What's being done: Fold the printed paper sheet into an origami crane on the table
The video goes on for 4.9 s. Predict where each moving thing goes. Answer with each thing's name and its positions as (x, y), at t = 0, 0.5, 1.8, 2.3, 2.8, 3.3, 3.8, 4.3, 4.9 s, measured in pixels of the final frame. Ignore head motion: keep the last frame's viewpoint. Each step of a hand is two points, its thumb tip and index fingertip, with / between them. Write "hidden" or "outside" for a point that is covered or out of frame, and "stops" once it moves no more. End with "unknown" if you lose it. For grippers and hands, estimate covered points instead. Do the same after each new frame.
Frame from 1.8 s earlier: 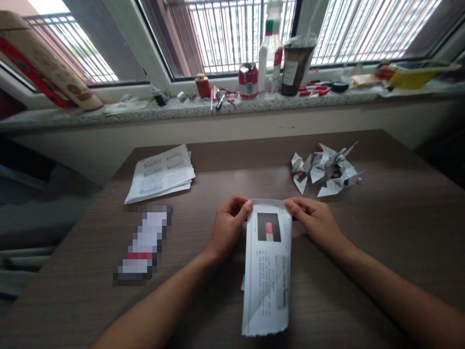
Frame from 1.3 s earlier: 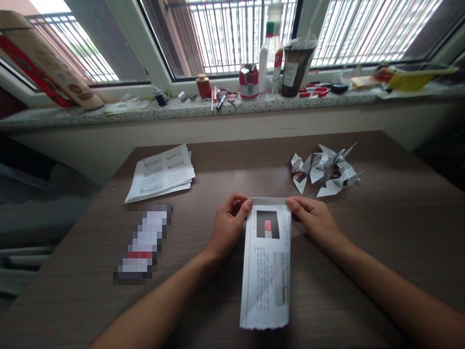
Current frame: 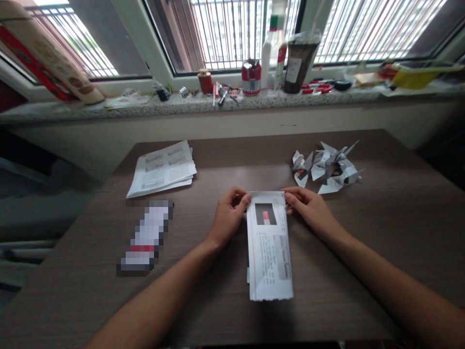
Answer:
printed paper sheet with dark and red pictures: (268, 244) (272, 238) (261, 235) stops
left hand: (252, 196)/(248, 203) (251, 195)/(249, 201) (245, 198)/(246, 196) (250, 212)/(251, 204) (249, 224)/(251, 205) (249, 224)/(254, 205) (249, 224)/(257, 205) stops
right hand: (283, 195)/(280, 194) (277, 193)/(276, 196) (271, 197)/(268, 199) (271, 199)/(268, 201) (272, 199)/(268, 200) (274, 202)/(265, 200) (275, 199)/(271, 202) (277, 202)/(273, 199) (279, 217)/(275, 206)

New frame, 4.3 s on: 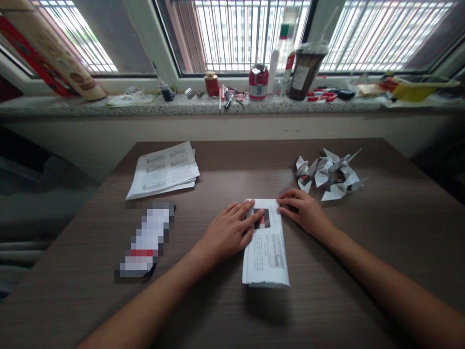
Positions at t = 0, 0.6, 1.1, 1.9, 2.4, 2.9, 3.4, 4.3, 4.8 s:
left hand: (253, 230)/(263, 213) (252, 230)/(263, 213) (253, 228)/(263, 212) (264, 236)/(264, 212) (272, 242)/(271, 213) (273, 245)/(274, 214) (273, 245)/(276, 219) (271, 240)/(274, 215) (271, 240)/(274, 214)
right hand: (280, 208)/(276, 204) (283, 223)/(279, 212) (287, 252)/(280, 225) (293, 279)/(283, 235) (293, 250)/(284, 236) (283, 219)/(284, 221) (279, 195)/(280, 198) (283, 223)/(284, 223) (289, 260)/(290, 259)

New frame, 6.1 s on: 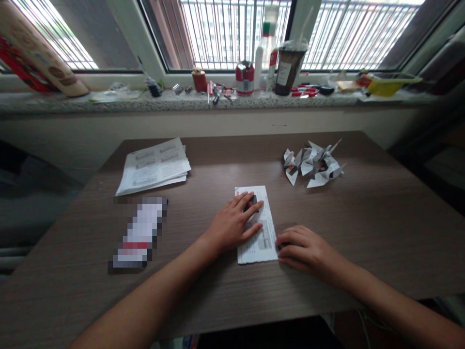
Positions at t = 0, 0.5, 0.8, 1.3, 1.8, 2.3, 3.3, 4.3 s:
printed paper sheet with dark and red pictures: (256, 224) (257, 220) (258, 206) (259, 197) (260, 194) (249, 215) (250, 215) (250, 209)
left hand: (261, 226)/(263, 203) (260, 222)/(263, 206) (255, 227)/(264, 213) (243, 205)/(247, 205) (242, 201)/(243, 194) (241, 199)/(243, 192) (255, 230)/(264, 214) (253, 226)/(256, 204)
right hand: (282, 259)/(281, 259) (287, 247)/(286, 249) (292, 215)/(293, 219) (291, 191)/(291, 197) (287, 184)/(286, 189) (284, 187)/(284, 193) (279, 195)/(276, 190) (271, 217)/(261, 204)

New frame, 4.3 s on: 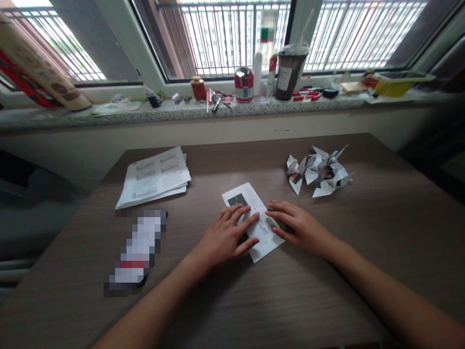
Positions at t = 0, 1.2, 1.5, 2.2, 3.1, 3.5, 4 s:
left hand: (256, 240)/(259, 216) (247, 232)/(252, 212) (247, 232)/(252, 212) (226, 221)/(243, 215) (230, 224)/(243, 214) (233, 234)/(243, 211) (227, 223)/(242, 211)
right hand: (275, 230)/(264, 216) (277, 236)/(266, 217) (277, 235)/(265, 216) (279, 236)/(265, 218) (284, 233)/(273, 211) (283, 226)/(273, 211) (285, 242)/(274, 211)

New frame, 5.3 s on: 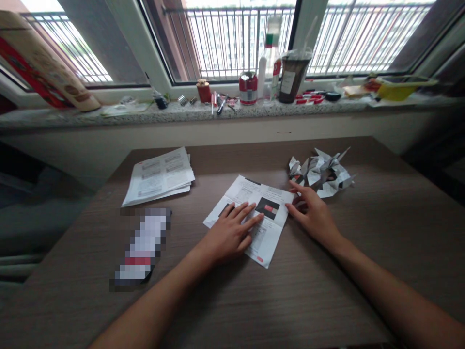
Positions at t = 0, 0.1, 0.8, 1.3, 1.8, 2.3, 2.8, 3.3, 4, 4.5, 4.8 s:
printed paper sheet with dark and red pictures: (251, 217) (251, 217) (249, 210) (252, 211) (254, 210) (254, 207) (258, 207) (259, 207) (261, 212) (261, 212) (264, 217)
left hand: (249, 237)/(264, 217) (249, 236)/(264, 219) (255, 250)/(262, 220) (255, 252)/(262, 222) (251, 242)/(261, 225) (247, 247)/(254, 223) (240, 218)/(242, 219) (238, 214)/(238, 202) (241, 215)/(242, 200) (241, 213)/(245, 203) (245, 219)/(247, 210)
right hand: (288, 204)/(289, 183) (289, 206)/(284, 189) (279, 231)/(266, 215) (280, 240)/(267, 220) (285, 237)/(273, 223) (290, 217)/(284, 218) (286, 208)/(285, 209) (279, 203)/(275, 201) (279, 202)/(279, 201) (277, 202)/(271, 198) (277, 204)/(277, 203)

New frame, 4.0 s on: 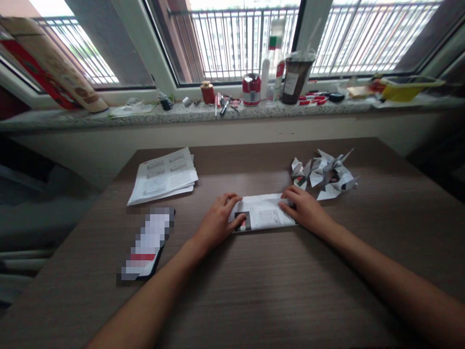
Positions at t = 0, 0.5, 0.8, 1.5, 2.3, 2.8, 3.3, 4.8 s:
printed paper sheet with dark and red pictures: (263, 212) (263, 213) (266, 218) (266, 222) stops
left hand: (243, 215)/(244, 201) (243, 213)/(247, 203) (247, 220)/(249, 210) (249, 221)/(253, 210) (239, 213)/(238, 208) (236, 210)/(236, 209) (237, 210)/(238, 210) (238, 207)/(239, 207)
right hand: (281, 203)/(281, 202) (279, 203)/(273, 199) (279, 205)/(279, 204) (271, 209)/(271, 206) stops

